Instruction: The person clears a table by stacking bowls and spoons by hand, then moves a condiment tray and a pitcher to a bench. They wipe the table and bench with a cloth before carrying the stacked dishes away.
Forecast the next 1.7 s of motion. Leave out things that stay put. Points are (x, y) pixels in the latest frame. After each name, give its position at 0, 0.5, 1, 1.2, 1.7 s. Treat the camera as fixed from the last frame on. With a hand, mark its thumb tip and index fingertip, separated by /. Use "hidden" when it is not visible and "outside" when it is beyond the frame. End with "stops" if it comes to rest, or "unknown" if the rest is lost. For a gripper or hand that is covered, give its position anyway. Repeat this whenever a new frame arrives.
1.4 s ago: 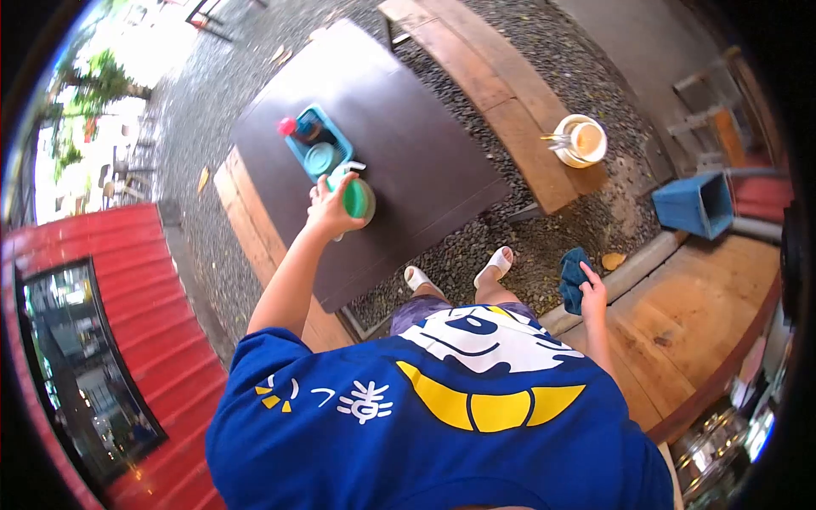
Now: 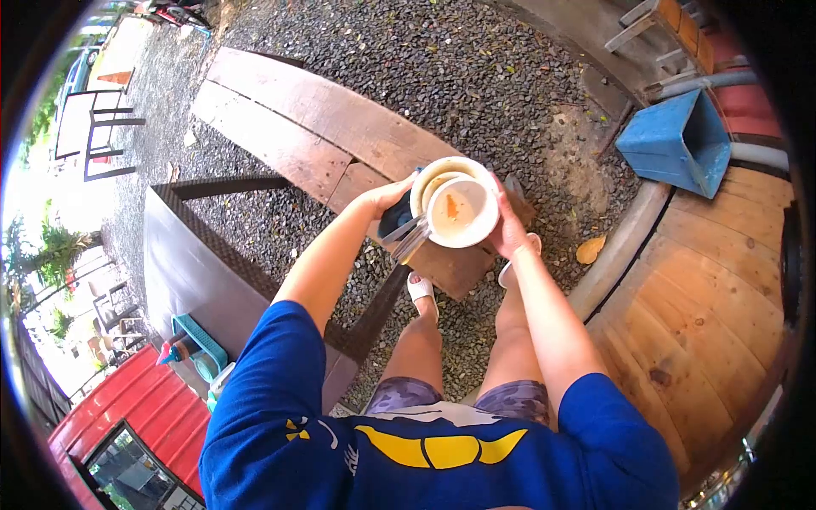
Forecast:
dark teal cloth: (395, 217) (435, 234) (599, 47) outside hidden
stack of bowls with spoons: (455, 204) (514, 208) (669, 37) hidden hidden
left hand: (418, 170)/(435, 195) (457, 170)/(475, 195) outside/(617, 29) unknown
right hand: (506, 194)/(489, 174) (581, 183)/(547, 170) (701, 27)/(661, 27) unknown

